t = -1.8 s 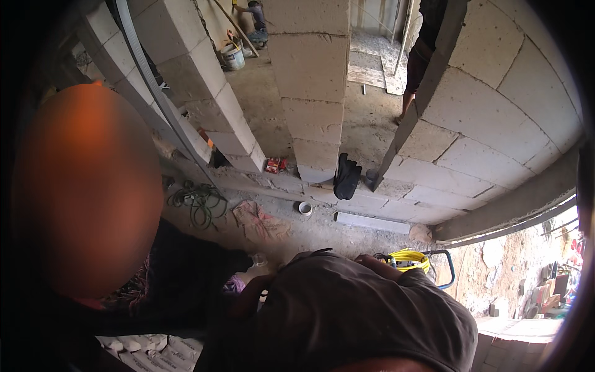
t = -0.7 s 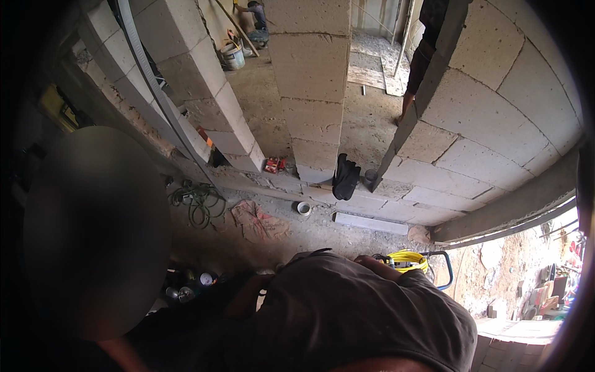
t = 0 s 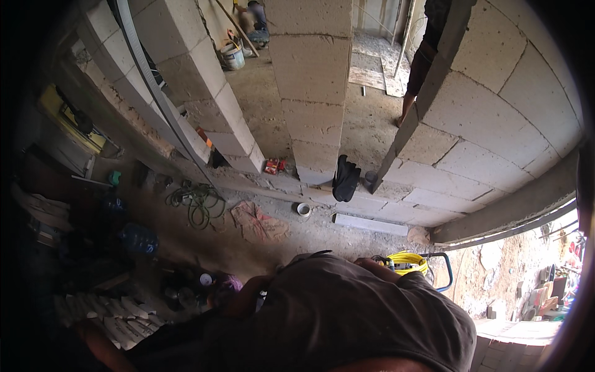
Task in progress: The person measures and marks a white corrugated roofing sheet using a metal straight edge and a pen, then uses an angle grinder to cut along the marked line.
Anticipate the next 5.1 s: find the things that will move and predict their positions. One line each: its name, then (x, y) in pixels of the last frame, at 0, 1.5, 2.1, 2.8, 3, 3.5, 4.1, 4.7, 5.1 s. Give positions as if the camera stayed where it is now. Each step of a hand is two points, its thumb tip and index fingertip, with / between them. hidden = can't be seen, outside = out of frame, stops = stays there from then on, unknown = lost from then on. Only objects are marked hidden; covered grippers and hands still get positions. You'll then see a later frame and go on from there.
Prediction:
left hand: (281, 285)/(280, 287) (283, 276)/(283, 277) (302, 280)/(300, 279) (272, 279)/(270, 279) (264, 279)/(263, 280) (242, 256)/(244, 258) (195, 254)/(198, 255) (161, 248)/(164, 249) (131, 232)/(134, 236)
right hand: (357, 274)/(352, 269) (430, 140)/(449, 127) (446, 68)/(471, 53) (460, 89)/(486, 86) (428, 101)/(455, 95) (279, 214)/(272, 210) (209, 210)/(208, 209) (198, 192)/(198, 193) (143, 175)/(144, 175)

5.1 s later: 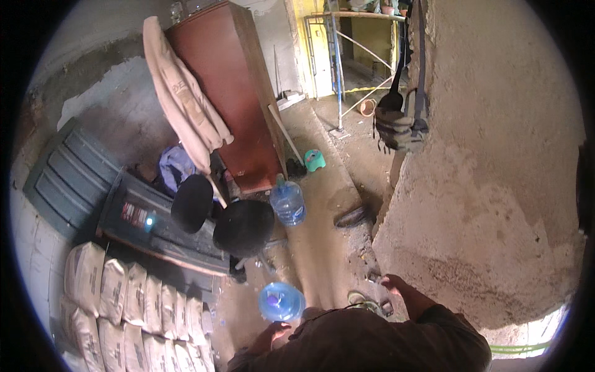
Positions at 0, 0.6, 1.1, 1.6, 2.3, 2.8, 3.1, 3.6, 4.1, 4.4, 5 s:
silver metal straight edge: (286, 135) (286, 135) (286, 135) (286, 135) (286, 135) (286, 135) (286, 135) (286, 135) (296, 124) (317, 113) (358, 157)
left hand: (294, 325)/(292, 326) (294, 238)/(293, 241) (312, 168)/(306, 163) (283, 112)/(277, 105) (270, 112)/(266, 113) (276, 114)/(271, 116) (270, 112)/(268, 114) (269, 116)/(267, 116) (302, 108)/(306, 108) (318, 96)/(321, 96) (350, 118)/(352, 118)
right hand: (381, 285)/(380, 283) (374, 272)/(374, 273) (367, 208)/(368, 209) (369, 202)/(371, 206) (357, 225)/(360, 226) (357, 217)/(361, 219) (356, 204)/(358, 208) (356, 212)/(358, 217) (348, 216)/(351, 220) (342, 209)/(347, 212) (344, 168)/(363, 166)

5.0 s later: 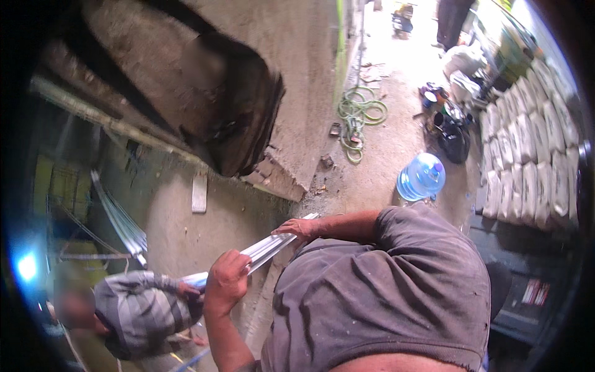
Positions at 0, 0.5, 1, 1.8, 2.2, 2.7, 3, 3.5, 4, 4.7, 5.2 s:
silver metal straight edge: (268, 247) (365, 177) (425, 128) (432, 64) (406, 39) (394, 17) (400, 8) (409, 5) (405, 2) outside outside
left hand: (248, 271)/(248, 263) (358, 190)/(369, 187) (395, 111)/(391, 92) (399, 66)/(402, 54) (396, 44)/(393, 38) (392, 20)/(386, 19) (399, 8)/(393, 8) (410, 3)/(408, 4) outside/(405, 0) outside outside
right hand: (295, 250)/(273, 232) (326, 204)/(318, 188) (416, 120)/(420, 120) (437, 42)/(437, 47) (437, 58)/(437, 62) (429, 36)/(430, 40) (445, 51)/(446, 55) (444, 30)/(445, 33) (432, 7)/(432, 9) (433, 2)/(433, 4) outside

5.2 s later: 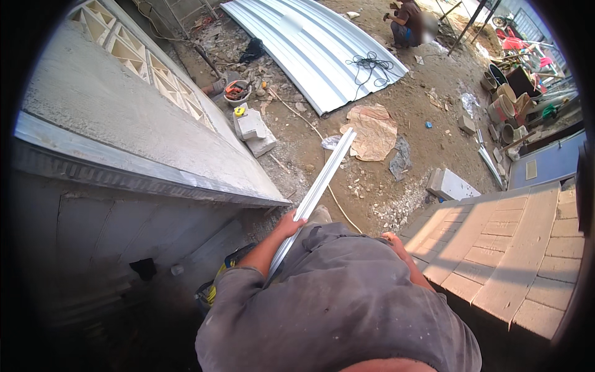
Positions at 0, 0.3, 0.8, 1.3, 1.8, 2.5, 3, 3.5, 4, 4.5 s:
silver metal straight edge: (311, 199) (333, 142) (347, 66) (350, 54) (326, 57) (314, 38) (292, 6) outside outside outside
thin dark pen: hidden hidden (236, 118) (236, 118) (239, 128) (243, 142) (227, 80) (219, 33) hidden hidden
left hand: (303, 223)/(296, 213) (320, 177)/(311, 164) (339, 94)/(327, 77) (260, 106)/(259, 109) (243, 142)/(240, 146) (249, 141)/(248, 147) (231, 79)/(229, 81) (222, 30)/(222, 32) outside (207, 9)/(204, 8)
right hand: (377, 240)/(378, 235) (359, 171)/(361, 167) (341, 70)/(342, 74) (355, 43)/(356, 48) (335, 44)/(335, 47) (312, 34)/(317, 37) (291, 2)/(295, 6) outside outside outside/(232, 1)

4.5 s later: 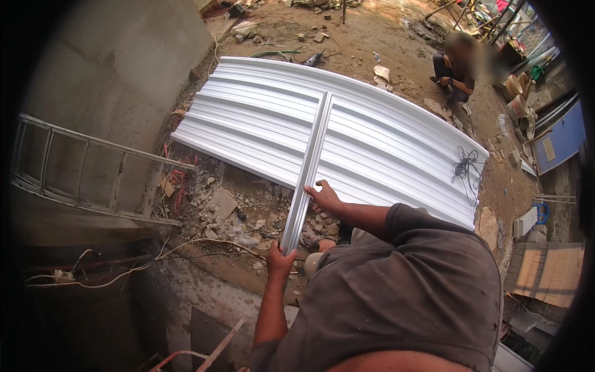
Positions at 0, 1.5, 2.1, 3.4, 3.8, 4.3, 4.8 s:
silver metal straight edge: (310, 167) (254, 98) (270, 96) (334, 99) (333, 99) (333, 111) (329, 135)
left hand: (296, 249)/(281, 248) (248, 113)/(244, 104) (265, 109)/(261, 102) (331, 108)/(326, 100) (328, 112)/(325, 106) (328, 125)/(325, 116) (324, 146)/(324, 134)
right hand: (306, 187)/(317, 186) (284, 209)/(291, 222) (241, 222)/(244, 233) (315, 160)/(322, 166) (307, 137)/(315, 149) (308, 152)/(313, 161) (308, 170)/(304, 176)

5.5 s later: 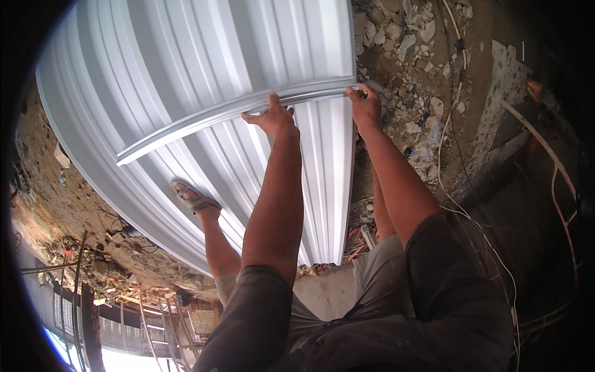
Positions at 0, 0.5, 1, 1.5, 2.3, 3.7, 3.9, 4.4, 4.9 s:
silver metal straight edge: (232, 109) (237, 109) (236, 111) (232, 113) (222, 120) (220, 113) (223, 112) (232, 109) (224, 112)
left hand: (276, 96)/(245, 114) (280, 97)/(250, 115) (282, 98)/(251, 115) (235, 118)/(208, 135) (220, 117)/(196, 137) (201, 116)/(165, 138) (202, 115)/(167, 138) unknown
right hand: (348, 88)/(354, 87) (351, 88)/(361, 89) (352, 85)/(361, 89) stops

